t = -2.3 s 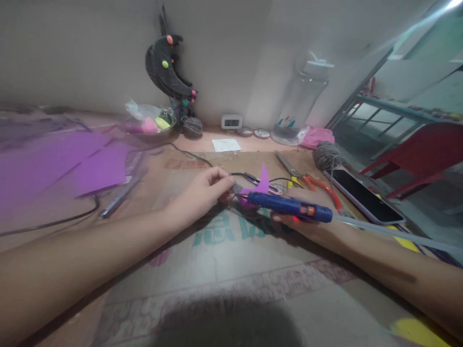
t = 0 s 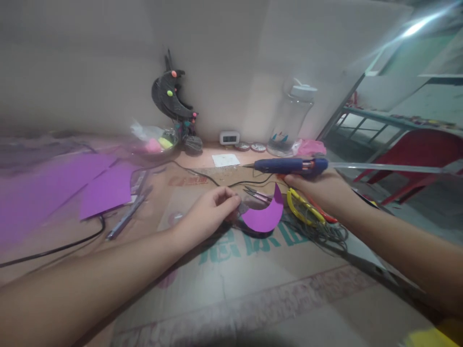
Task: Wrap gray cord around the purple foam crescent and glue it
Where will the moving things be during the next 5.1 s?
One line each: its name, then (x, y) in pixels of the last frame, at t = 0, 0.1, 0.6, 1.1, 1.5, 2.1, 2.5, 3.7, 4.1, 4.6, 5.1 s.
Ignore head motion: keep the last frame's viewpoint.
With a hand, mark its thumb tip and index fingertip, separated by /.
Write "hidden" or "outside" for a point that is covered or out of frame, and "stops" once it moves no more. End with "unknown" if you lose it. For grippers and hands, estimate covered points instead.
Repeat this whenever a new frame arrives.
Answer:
blue hot glue gun: (293, 168) (276, 154) (240, 150) stops
purple foam crescent: (266, 218) (266, 218) (269, 210) (256, 179) (263, 191) (272, 225) (277, 237) (280, 232) (282, 227) (287, 233) (270, 197)
gray cord: (243, 207) (242, 208) (244, 207) (232, 188) (242, 210) (255, 212) (253, 220) (252, 214) (252, 216) (254, 220) (242, 201)
left hand: (242, 197)/(236, 207) (242, 197)/(237, 206) (244, 197)/(237, 203) (229, 181)/(228, 189) (235, 189)/(232, 196) (244, 205)/(240, 212) (249, 213)/(244, 220) (247, 207)/(242, 214) (247, 210)/(242, 217) (251, 214)/(246, 222) (239, 194)/(235, 201)
right hand: (280, 175)/(281, 170) (268, 165)/(268, 159) (241, 156)/(245, 156) (268, 193)/(269, 196) (262, 249)/(261, 258) (294, 184)/(286, 186) (287, 189)/(286, 193) (265, 217)/(253, 193) (260, 216)/(260, 216) (259, 216)/(260, 216) (273, 201)/(269, 217)

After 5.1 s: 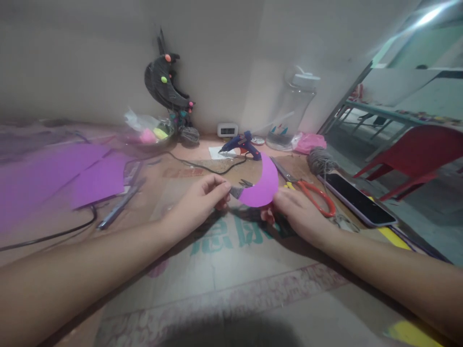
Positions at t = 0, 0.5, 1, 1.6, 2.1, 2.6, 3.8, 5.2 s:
purple foam crescent: (265, 189) (274, 193) (274, 195) (273, 189) (274, 190) (272, 194) (279, 227) (269, 230)
small pink thread snips: (247, 184) (247, 184) (247, 184) (247, 184) (247, 184) (247, 184) (247, 184) (256, 189)
gray cord: (236, 193) (241, 195) (241, 196) (242, 193) (242, 192) (241, 202) (246, 212) (245, 213)
left hand: (233, 185)/(229, 192) (241, 205)/(241, 184) (240, 208)/(241, 186) (227, 185)/(232, 180) (231, 184)/(238, 187) (243, 210)/(245, 196) (242, 202)/(232, 219) (241, 202)/(228, 220)
right hand: (267, 193)/(264, 210) (258, 205)/(251, 221) (258, 207)/(250, 224) (260, 200)/(252, 219) (260, 201)/(252, 219) (257, 206)/(251, 224) (258, 210)/(249, 201) (262, 194)/(258, 181)

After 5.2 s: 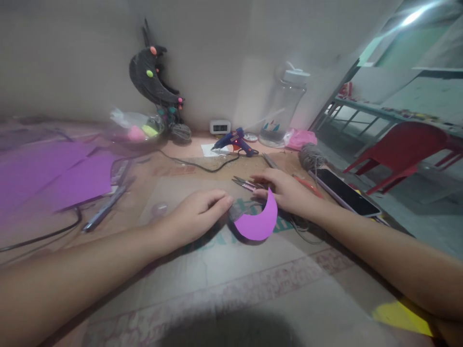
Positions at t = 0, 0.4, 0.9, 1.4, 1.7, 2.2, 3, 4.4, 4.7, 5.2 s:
purple foam crescent: (260, 226) (257, 223) (251, 217) (252, 198) (250, 202) (248, 198) (249, 206) (248, 212) (248, 212) (249, 208)
small pink thread snips: (249, 185) (258, 171) (262, 214) (258, 230) (258, 238) (255, 209) (245, 208) stops
gray cord: (237, 209) (233, 210) (230, 206) (229, 195) (234, 199) (231, 199) (233, 203) stops
left hand: (233, 198)/(220, 217) (233, 198)/(218, 215) (229, 193)/(218, 212) (225, 184)/(218, 205) (232, 192)/(218, 211) (230, 191)/(218, 208) (231, 197)/(220, 213) stops
right hand: (255, 190)/(251, 178) (272, 175)/(260, 169) (260, 207)/(252, 205) (253, 217)/(250, 210) (256, 211)/(253, 215) (258, 219)/(246, 205) (252, 219)/(242, 200) (247, 222)/(241, 204) (248, 221)/(242, 206) (249, 220)/(242, 201)

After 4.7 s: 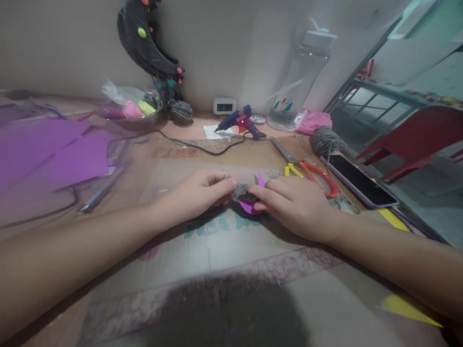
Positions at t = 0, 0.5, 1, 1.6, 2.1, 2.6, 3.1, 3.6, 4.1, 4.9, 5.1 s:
purple foam crescent: (255, 198) (256, 193) (256, 196) (254, 196) (260, 190) (257, 186) (255, 191) (255, 190) (255, 190) (256, 190) (258, 186)
small pink thread snips: (250, 198) (252, 195) (249, 199) (248, 198) (265, 196) (252, 199) (249, 197) (249, 199) (249, 197) (249, 199) (252, 199)

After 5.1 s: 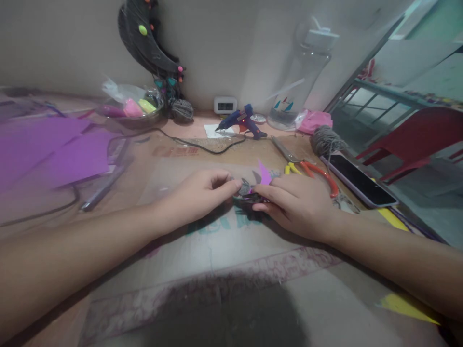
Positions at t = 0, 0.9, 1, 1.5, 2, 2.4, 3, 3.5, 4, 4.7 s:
purple foam crescent: (260, 185) (250, 154) (253, 156) (255, 160) (257, 161) (259, 164) (270, 173) (272, 175) (271, 174) (260, 207)
small pink thread snips: (253, 199) (279, 200) (258, 200) (267, 219) (269, 196) (286, 195) (300, 156) (296, 164) (293, 164) (283, 227)
gray cord: (245, 188) (225, 160) (228, 162) (230, 165) (231, 165) (233, 168) (241, 176) (239, 171) (238, 169) (241, 175)
left hand: (242, 182)/(230, 202) (223, 155)/(219, 172) (223, 155)/(220, 171) (227, 158)/(222, 178) (229, 159)/(223, 179) (229, 161)/(222, 181) (236, 168)/(225, 189) (236, 169)/(226, 185) (230, 161)/(229, 186) (236, 166)/(230, 187)
right hand: (254, 206)/(255, 194) (265, 207)/(257, 213) (255, 210)/(246, 213) (267, 234)/(274, 262) (272, 207)/(280, 228) (293, 205)/(307, 235) (282, 160)/(282, 165) (272, 170)/(282, 185) (270, 169)/(278, 183) (275, 208)/(263, 208)

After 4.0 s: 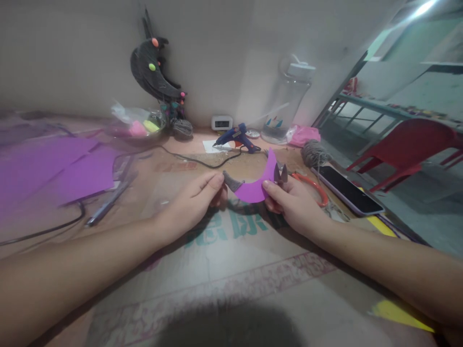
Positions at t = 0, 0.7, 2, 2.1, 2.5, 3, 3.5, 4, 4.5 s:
purple foam crescent: (262, 187) (253, 218) (241, 230) (239, 233) (238, 235) (239, 237) (240, 238) (239, 238) (239, 241)
small pink thread snips: (281, 177) (274, 236) (262, 188) (258, 192) (253, 198) (252, 199) stops
gray cord: (232, 183) (235, 188) (237, 199) (237, 199) (236, 201) stops
left hand: (225, 176)/(225, 198) (230, 181)/(226, 199) (236, 191)/(229, 206) (235, 191)/(227, 206) (235, 192)/(227, 207) (237, 193)/(227, 209) stops
right hand: (261, 182)/(269, 195) (267, 218)/(256, 218) (261, 196)/(253, 187) (260, 198)/(251, 188) (258, 203)/(251, 192) (256, 205)/(250, 194) (258, 203)/(251, 195) (256, 206)/(249, 195) (256, 207)/(249, 197)

